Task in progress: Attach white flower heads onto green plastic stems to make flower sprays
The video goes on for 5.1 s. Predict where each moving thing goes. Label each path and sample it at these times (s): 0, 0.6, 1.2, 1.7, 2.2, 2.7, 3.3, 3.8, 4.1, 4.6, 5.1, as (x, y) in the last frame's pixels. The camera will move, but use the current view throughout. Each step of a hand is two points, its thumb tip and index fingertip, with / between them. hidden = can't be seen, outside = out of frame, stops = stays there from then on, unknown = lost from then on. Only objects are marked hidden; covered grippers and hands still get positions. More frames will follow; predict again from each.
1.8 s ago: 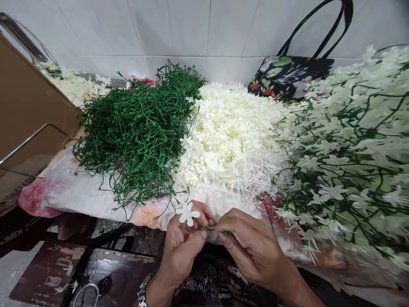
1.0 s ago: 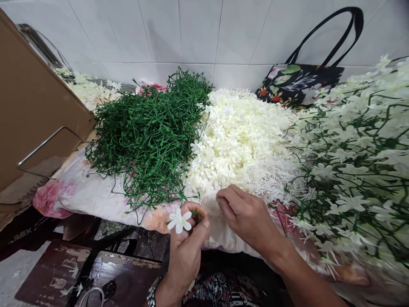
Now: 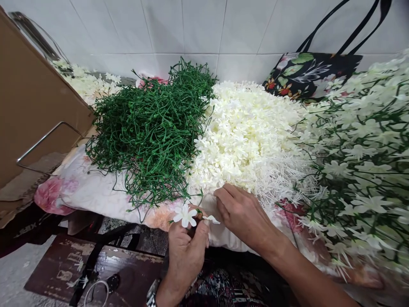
green stem with a white flower: (196, 215) (200, 214) (198, 209) (207, 200) (220, 201) (239, 231) (222, 227) (231, 235) (233, 237) (230, 243) (230, 241)
white flower head: (212, 219) (216, 219) (217, 214) (223, 203) (239, 208) (244, 216) (252, 226) (261, 237) (253, 232) (246, 225) (241, 222)
white plastic stamen: hidden (229, 213) (239, 210) (248, 208) (254, 215) (250, 217) (258, 225) (266, 237) (258, 231) (251, 226) (246, 222)
left hand: (209, 217)/(206, 225) (212, 219)/(209, 224) (215, 214)/(213, 224) (229, 206)/(222, 209) (237, 206)/(230, 218) (232, 222)/(244, 224) (230, 220)/(238, 219) (234, 223)/(244, 228) (232, 230)/(243, 228) (235, 224)/(247, 232) (232, 221)/(240, 234)
right hand: (222, 197)/(218, 206) (243, 215)/(234, 220) (235, 212)/(231, 222) (266, 214)/(252, 215) (260, 212)/(254, 220) (257, 216)/(251, 224) (257, 222)/(257, 230) (269, 234)/(270, 243) (263, 231)/(260, 240) (254, 224)/(250, 231) (247, 220)/(245, 229)

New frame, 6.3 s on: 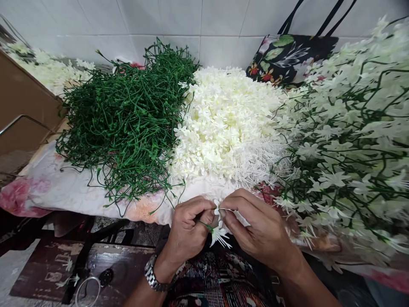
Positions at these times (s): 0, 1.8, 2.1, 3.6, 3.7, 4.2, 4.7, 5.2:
forked green plastic stem: hidden (180, 186) (184, 204) (166, 209) (163, 208) (156, 215) (177, 223) (183, 204)
forked green plastic stem: hidden hidden hidden (186, 201) (183, 199) (187, 184) (210, 179) (210, 179)
white plastic stamen: hidden hidden hidden (205, 196) (196, 199) (196, 185) (200, 224) (223, 213)
left hand: (213, 208)/(216, 223) (176, 197)/(182, 202) (180, 208)/(188, 209) (171, 214)/(170, 223) (171, 213)/(168, 222) (161, 223)/(157, 231) (178, 235)/(176, 242) (196, 197)/(203, 204)

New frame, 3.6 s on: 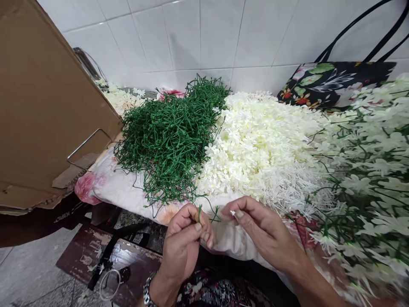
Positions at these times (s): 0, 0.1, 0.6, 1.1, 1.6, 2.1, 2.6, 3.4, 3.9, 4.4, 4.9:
forked green plastic stem: (199, 217) (196, 216) (189, 221) (209, 231) (211, 216) (233, 179) (217, 200) (212, 210) (215, 220) (215, 226) (223, 238)
forked green plastic stem: (215, 213) (213, 211) (218, 198) (237, 198) stops
white plastic stamen: (233, 213) (224, 214) (225, 201) (229, 238) (253, 232) (263, 204) (253, 212) (244, 218) (246, 225) (254, 227) (245, 230)
white flower head: hidden hidden hidden hidden hidden hidden (241, 209) (236, 215) (240, 222) (248, 226) (241, 228)
left hand: (204, 222)/(201, 230) (203, 221)/(199, 229) (194, 228)/(189, 235) (211, 242)/(208, 248) (224, 212)/(230, 220) (227, 181)/(240, 185) (246, 207)/(235, 206) (238, 213)/(232, 217) (237, 222)/(238, 225) (228, 221)/(238, 224) (226, 231)/(237, 243)
right hand: (234, 210)/(228, 218) (224, 210)/(221, 216) (226, 199)/(221, 205) (237, 230)/(231, 243) (261, 230)/(251, 234) (272, 208)/(265, 206) (265, 214)/(256, 220) (247, 221)/(240, 214) (253, 223)/(243, 228) (258, 225)/(255, 233) (251, 230)/(246, 235)

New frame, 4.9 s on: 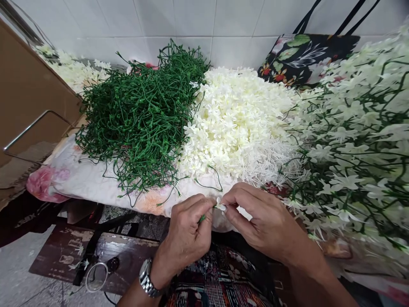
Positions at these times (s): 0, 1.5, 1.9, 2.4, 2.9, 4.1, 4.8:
forked green plastic stem: (203, 217) (210, 213) (200, 213) (205, 214) (205, 212) (214, 190) (203, 159)
white flower head: (220, 204) (215, 202) (217, 206) (216, 204) (218, 204) (237, 201) hidden
left hand: (206, 209)/(217, 219) (204, 213)/(210, 223) (204, 206)/(209, 223) (206, 206)/(216, 214) (207, 207)/(219, 207) (201, 177)/(208, 179) (204, 158)/(211, 156)
right hand: (229, 204)/(224, 210) (222, 203)/(217, 208) (225, 209)/(222, 199) (226, 204)/(217, 210) (228, 204)/(222, 210) (245, 199)/(241, 208) (253, 193)/(246, 185)

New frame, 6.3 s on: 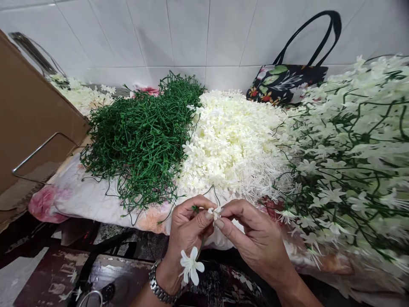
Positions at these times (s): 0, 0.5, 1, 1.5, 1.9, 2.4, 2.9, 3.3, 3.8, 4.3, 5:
forked green plastic stem: (199, 225) (199, 226) (202, 232) (203, 234) (200, 233) (207, 237) (213, 232) (217, 233) (214, 230) stops
white flower head: (191, 265) (192, 263) (199, 270) (200, 271) (195, 271) (211, 269) (215, 286) (226, 275) (216, 273) (220, 273) (211, 278)
white flower head: (215, 213) (213, 217) (214, 219) (215, 224) (214, 219) (222, 219) (222, 221) stops
white plastic stamen: (220, 216) (217, 217) (218, 217) (219, 218) (222, 219) (226, 217) (227, 218) (226, 219) (223, 217) (221, 216) (227, 223)
left hand: (216, 209)/(213, 211) (216, 213)/(213, 213) (213, 215)/(216, 213) (219, 220)/(220, 220) (216, 218)/(213, 221) (214, 219)/(223, 218) (211, 220)/(215, 230) (214, 221)/(222, 230) (212, 220)/(220, 235) (212, 221)/(219, 239) (211, 222)/(216, 236)
right hand: (219, 218)/(222, 222) (224, 221)/(215, 219) (224, 219)/(218, 224) (223, 219)/(221, 222) (222, 222)/(218, 219) (227, 218)/(227, 225) (229, 220)/(231, 228) (229, 220)/(228, 228) (226, 217)/(223, 224) (224, 216)/(222, 225) (228, 225)/(225, 215)

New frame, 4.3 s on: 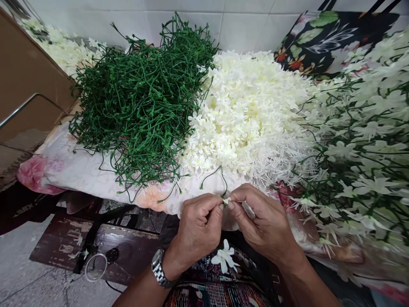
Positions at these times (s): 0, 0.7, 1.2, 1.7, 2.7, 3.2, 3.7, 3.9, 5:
forked green plastic stem: (221, 213) (218, 212) (224, 213) (224, 213) (286, 207) hidden hidden hidden hidden
forked green plastic stem: (220, 169) (220, 169) (220, 169) (220, 169) (220, 169) (224, 175) (251, 213) (251, 214) (218, 189)
white flower head: (225, 257) (215, 262) (222, 260) (225, 258) (328, 291) hidden hidden hidden hidden
white flower head: (226, 201) (227, 204) (230, 206) (228, 205) (331, 213) hidden hidden hidden hidden
white plastic stamen: (230, 200) (235, 207) (235, 207) (233, 207) hidden hidden hidden hidden hidden
left hand: (218, 204)/(224, 222) (217, 205)/(222, 220) (218, 206)/(227, 217) (217, 206)/(225, 220) (219, 194)/(231, 190) (202, 177)/(209, 186) (227, 204)/(245, 205) (228, 211)/(249, 211) (234, 192)/(225, 193)
right hand: (234, 200)/(230, 209) (238, 210)/(236, 199) (239, 205)/(233, 211) (236, 206)/(230, 213) (343, 215)/(339, 213) unknown

